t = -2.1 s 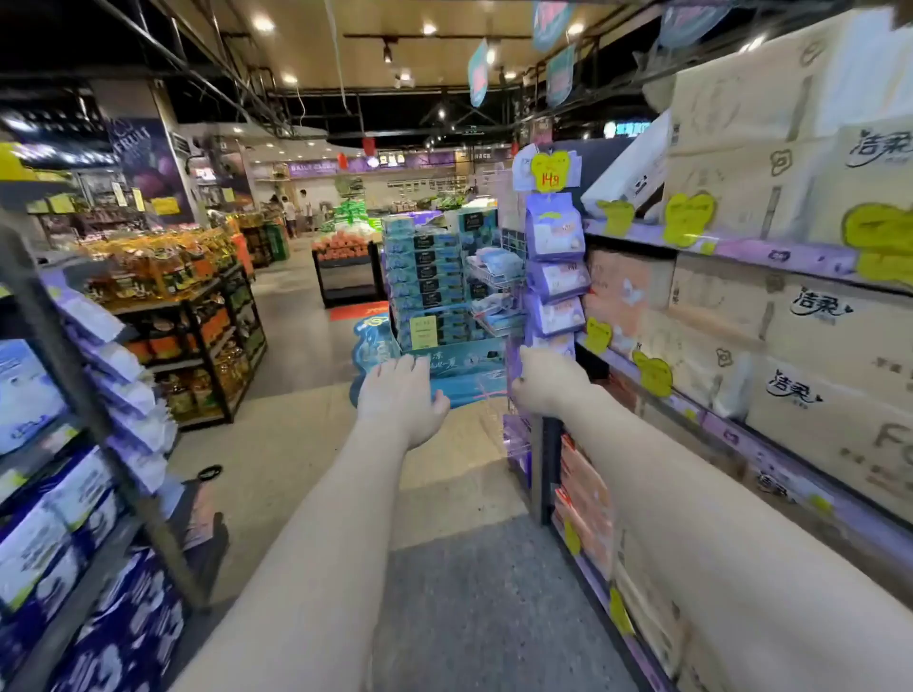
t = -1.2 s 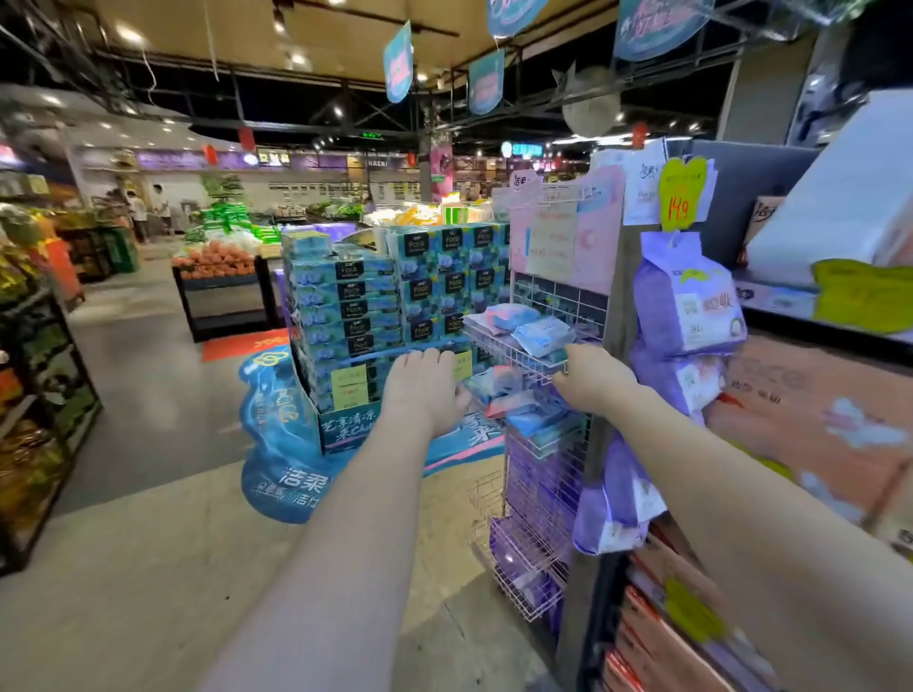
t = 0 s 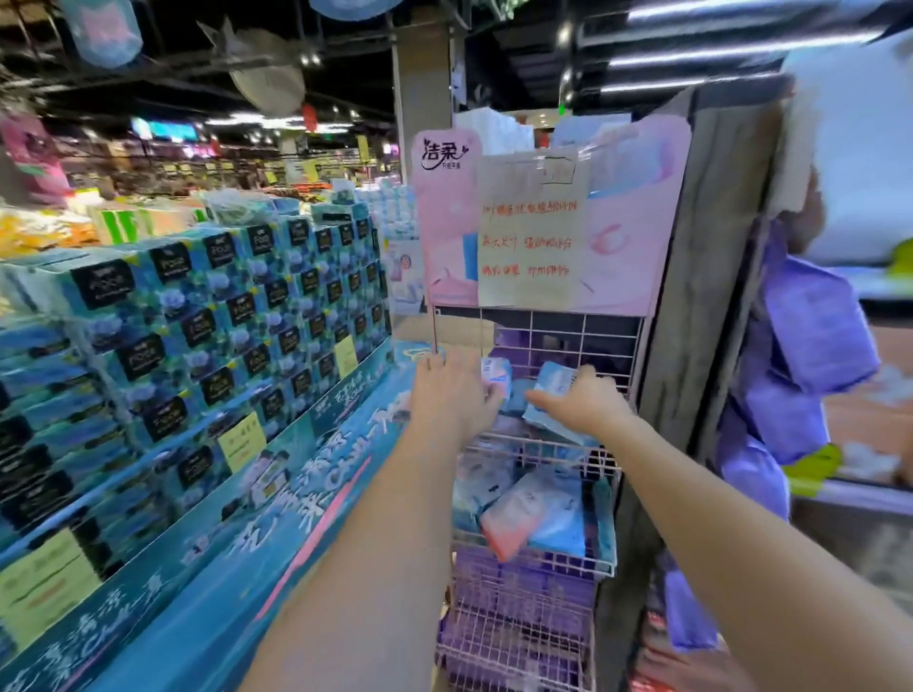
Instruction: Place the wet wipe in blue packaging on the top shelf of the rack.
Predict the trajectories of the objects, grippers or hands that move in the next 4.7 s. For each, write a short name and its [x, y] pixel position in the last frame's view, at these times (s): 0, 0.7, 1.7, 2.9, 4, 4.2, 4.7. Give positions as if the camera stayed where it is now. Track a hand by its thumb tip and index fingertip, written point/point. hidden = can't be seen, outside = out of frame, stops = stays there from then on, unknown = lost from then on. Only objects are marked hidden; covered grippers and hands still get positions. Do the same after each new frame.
thick light blue wet wipe pack: [553, 398] [593, 386] [576, 400] [602, 399] [616, 443] stops
thick pink and blue wet wipe pack: [495, 377] [495, 377] [499, 375] [514, 387] [608, 372] [621, 372] [623, 379]
left hand: [491, 383]/[466, 368] [521, 384]/[469, 365] [519, 383]/[465, 363] [528, 385]/[503, 386] [570, 386]/[590, 378] [564, 423]/[560, 375] [579, 440]/[556, 383]
right hand: [527, 393]/[583, 377] [562, 405]/[619, 384] [556, 415]/[602, 396] [594, 414]/[630, 390] [611, 379]/[632, 348] [622, 377]/[629, 363] [624, 381]/[631, 364]

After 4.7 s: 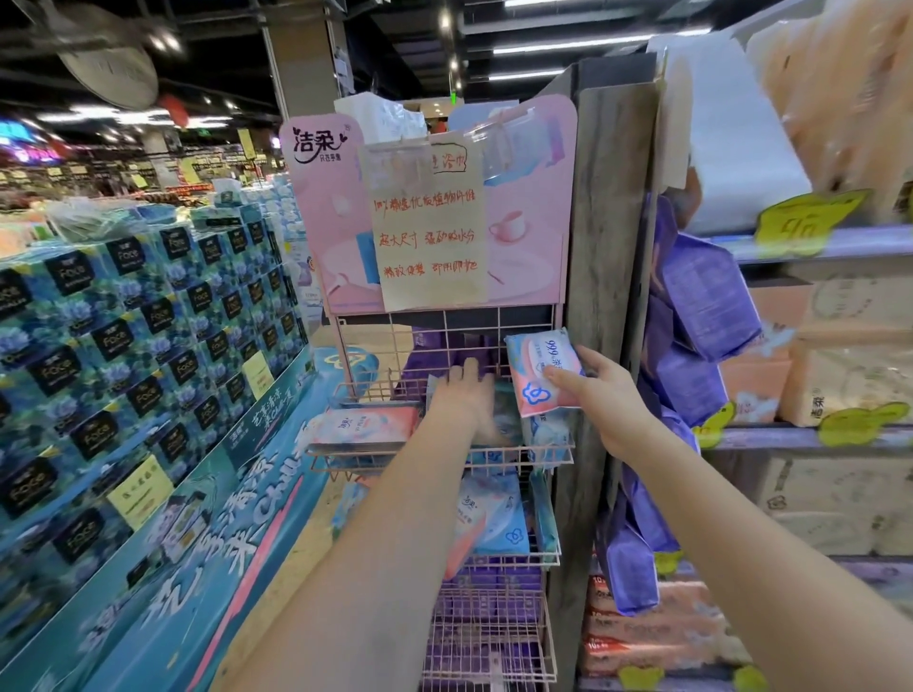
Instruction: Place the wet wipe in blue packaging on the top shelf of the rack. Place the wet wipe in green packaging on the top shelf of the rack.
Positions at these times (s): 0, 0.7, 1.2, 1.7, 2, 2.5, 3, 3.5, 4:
green wet wipe packs: [504, 414] [504, 414] [504, 414] [491, 405] [481, 385] [466, 361] [451, 344] [397, 333] [337, 347]
left hand: [510, 438]/[480, 382] [507, 438]/[471, 392] [482, 441]/[462, 383] [483, 436]/[464, 378] [482, 420]/[459, 376] [485, 396]/[452, 361] [481, 383]/[439, 332] [442, 374]/[393, 322] [390, 362]/[350, 330]
right hand: [546, 373]/[550, 354] [549, 370]/[557, 351] [549, 370]/[555, 363] [542, 367]/[555, 358] [549, 368]/[561, 361] [549, 367]/[564, 357] [546, 360]/[580, 344] [454, 347]/[452, 322] [392, 353]/[390, 334]

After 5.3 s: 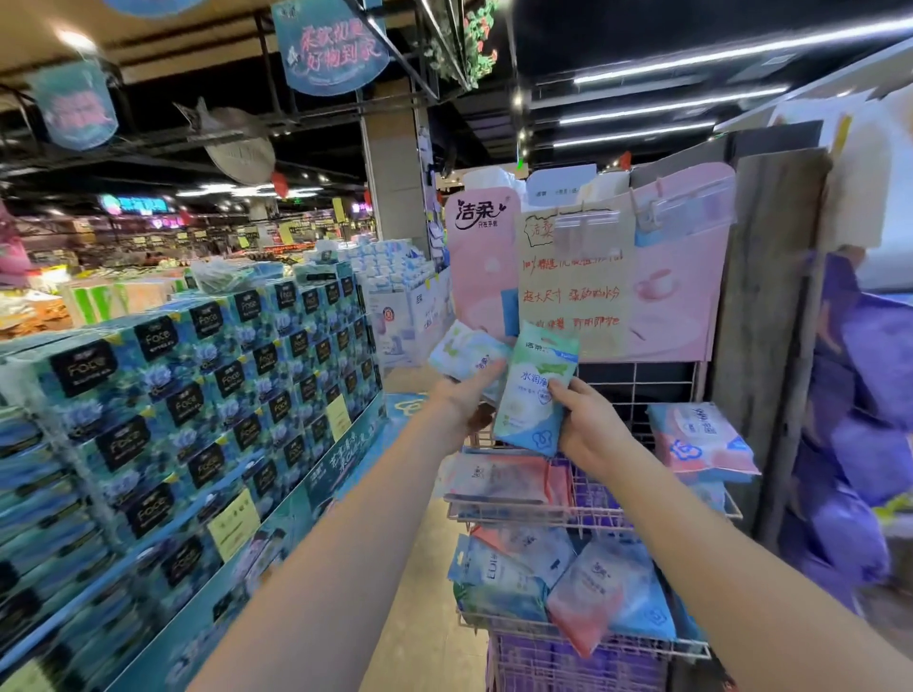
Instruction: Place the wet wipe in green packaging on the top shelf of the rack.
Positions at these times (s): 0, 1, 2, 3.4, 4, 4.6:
green wet wipe packs: [531, 385] [494, 371] [451, 395] [474, 404] [451, 394] [436, 392]
slim pink wet wipe pack: [499, 478] [499, 478] [438, 469] [546, 421] [515, 414] [536, 422]
slim blue EDI wet wipe pack: hidden hidden hidden [502, 460] [502, 460] [477, 451]
left hand: [509, 364]/[489, 380] [488, 383]/[491, 379] [451, 412]/[449, 394] [473, 421]/[473, 399] [451, 414]/[451, 394] [437, 409]/[434, 387]
right hand: [548, 386]/[535, 378] [511, 360]/[499, 354] [498, 475]/[494, 453] [592, 445]/[602, 437] [574, 439]/[596, 412] [492, 446]/[501, 460]

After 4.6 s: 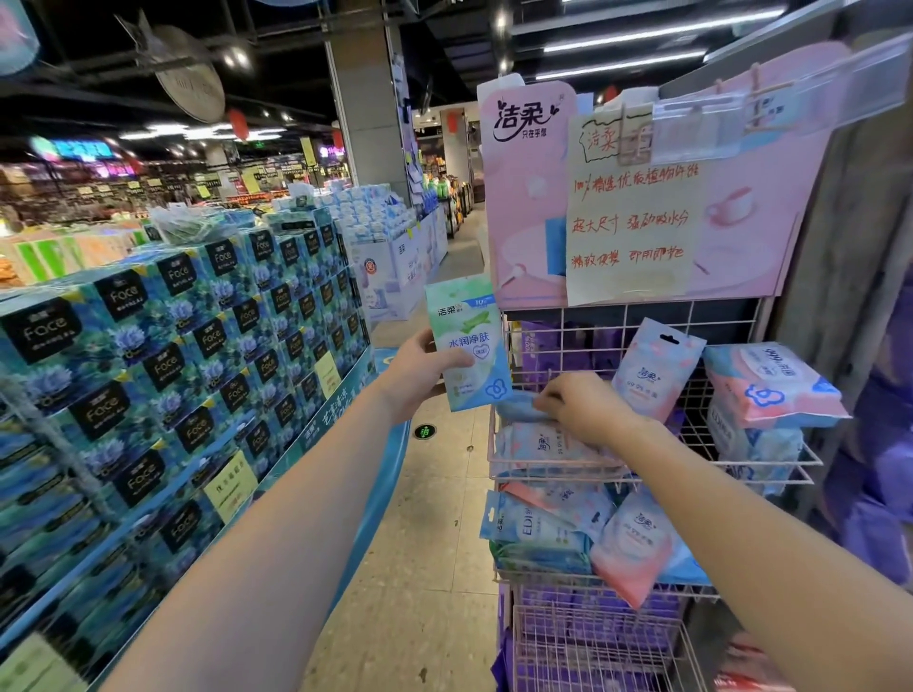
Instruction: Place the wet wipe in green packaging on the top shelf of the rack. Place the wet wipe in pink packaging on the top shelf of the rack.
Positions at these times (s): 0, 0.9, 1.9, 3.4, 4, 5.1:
green wet wipe packs: [469, 342] [521, 350] [530, 372] [546, 365] stops
slim blue EDI wet wipe pack: [522, 407] [585, 364] [587, 374] [517, 364] [495, 342] [524, 372]
slim pink wet wipe pack: [549, 448] [549, 448] [549, 448] [538, 450] [570, 421] [592, 371]
left hand: [472, 361]/[465, 337] [520, 371]/[504, 344] [518, 395]/[497, 368] [505, 361]/[510, 358] [487, 342]/[491, 339] [513, 365]/[517, 353]
right hand: [534, 400]/[544, 415] [603, 352]/[599, 352] [587, 396]/[601, 379] [564, 441]/[549, 407] [587, 422]/[572, 388] [604, 377]/[609, 356]

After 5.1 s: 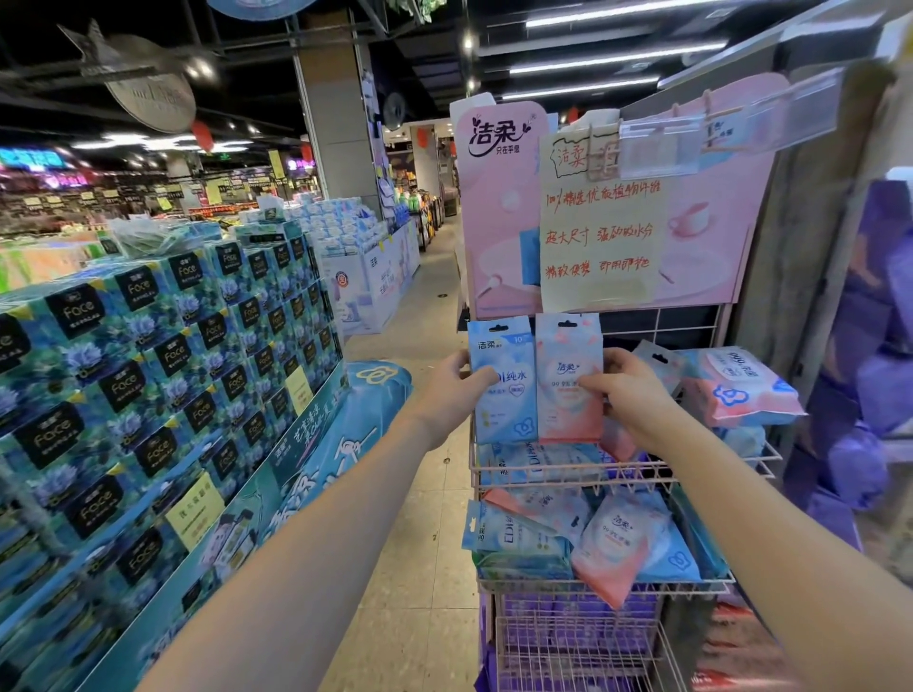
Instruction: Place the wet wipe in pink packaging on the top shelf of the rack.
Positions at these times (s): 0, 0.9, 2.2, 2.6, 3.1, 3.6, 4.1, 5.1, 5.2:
slim pink wet wipe pack: [658, 368] [668, 368] [559, 380] [563, 380] [587, 416] stops
slim blue EDI wet wipe pack: [504, 380] [506, 376] [479, 379] [489, 375] [486, 377] [482, 361] [540, 365] [629, 352] [628, 350]
slim pink wet wipe pack: [569, 377] [615, 395] [557, 384] [561, 384] [585, 429] stops
slim blue EDI wet wipe pack: [542, 462] [542, 462] [542, 462] [542, 462] [520, 459] [571, 417] [583, 382] [661, 355] [661, 353]
left hand: [492, 373]/[496, 362] [494, 370]/[494, 360] [466, 376]/[473, 365] [477, 369]/[482, 358] [473, 374]/[479, 362] [468, 356]/[471, 349] [545, 372]/[549, 362] [649, 362]/[609, 342] [653, 359]/[610, 341]
right hand: [580, 383]/[583, 363] [628, 406]/[654, 391] [564, 390]/[569, 368] [565, 399]/[600, 399] [535, 463]/[526, 440] [573, 417]/[585, 390] [576, 377]/[596, 363] [668, 347]/[655, 334] [668, 340]/[656, 335]

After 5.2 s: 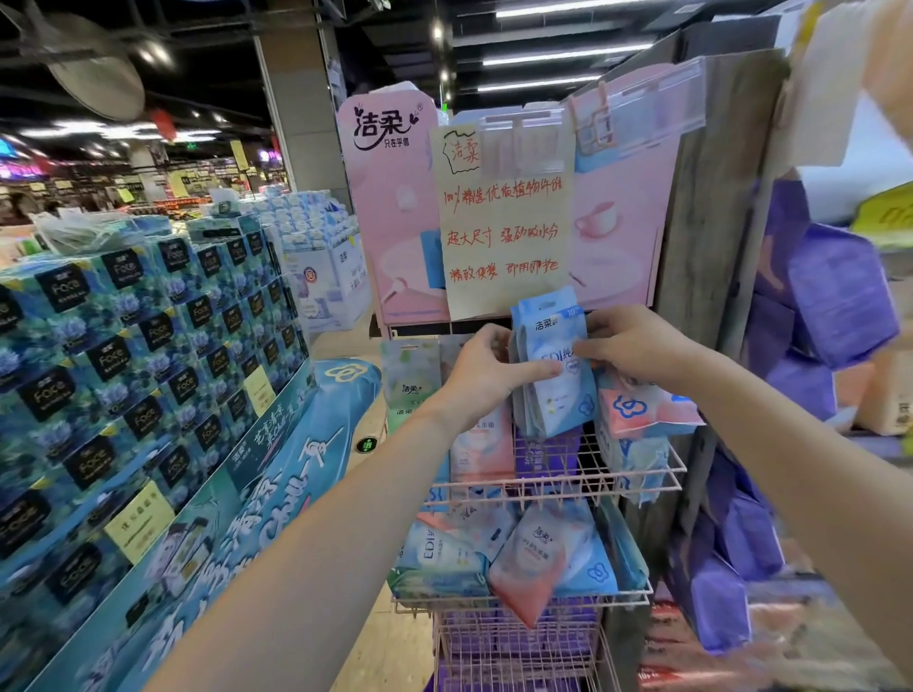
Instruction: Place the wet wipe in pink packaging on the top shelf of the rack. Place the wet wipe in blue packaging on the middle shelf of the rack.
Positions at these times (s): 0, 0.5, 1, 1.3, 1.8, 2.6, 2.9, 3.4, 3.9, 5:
slim blue EDI wet wipe pack: [542, 357] [539, 360] [549, 376] [538, 361] [542, 368] [533, 362] stops
slim blue EDI wet wipe pack: [556, 364] [550, 369] [550, 396] [558, 423] [560, 439] stops
slim pink wet wipe pack: [532, 561] [532, 561] [532, 561] [532, 561] [532, 561] [532, 561] [532, 561] [534, 558] [517, 610] [427, 609]
left hand: [559, 368]/[522, 347] [547, 377]/[515, 347] [546, 399]/[530, 367] [543, 380]/[512, 338] [530, 385]/[523, 340] [451, 572]/[454, 559] [462, 626]/[463, 601] [493, 610]/[496, 590] [509, 594]/[501, 580] [417, 601]/[411, 589]
right hand: [578, 346]/[568, 341] [570, 356]/[555, 313] [568, 383]/[576, 346] [561, 378]/[566, 344] [571, 363]/[560, 344] [497, 570]/[489, 563] [544, 579]/[568, 574] [538, 566]/[555, 591] [530, 627]/[541, 610] [490, 531]/[497, 540]

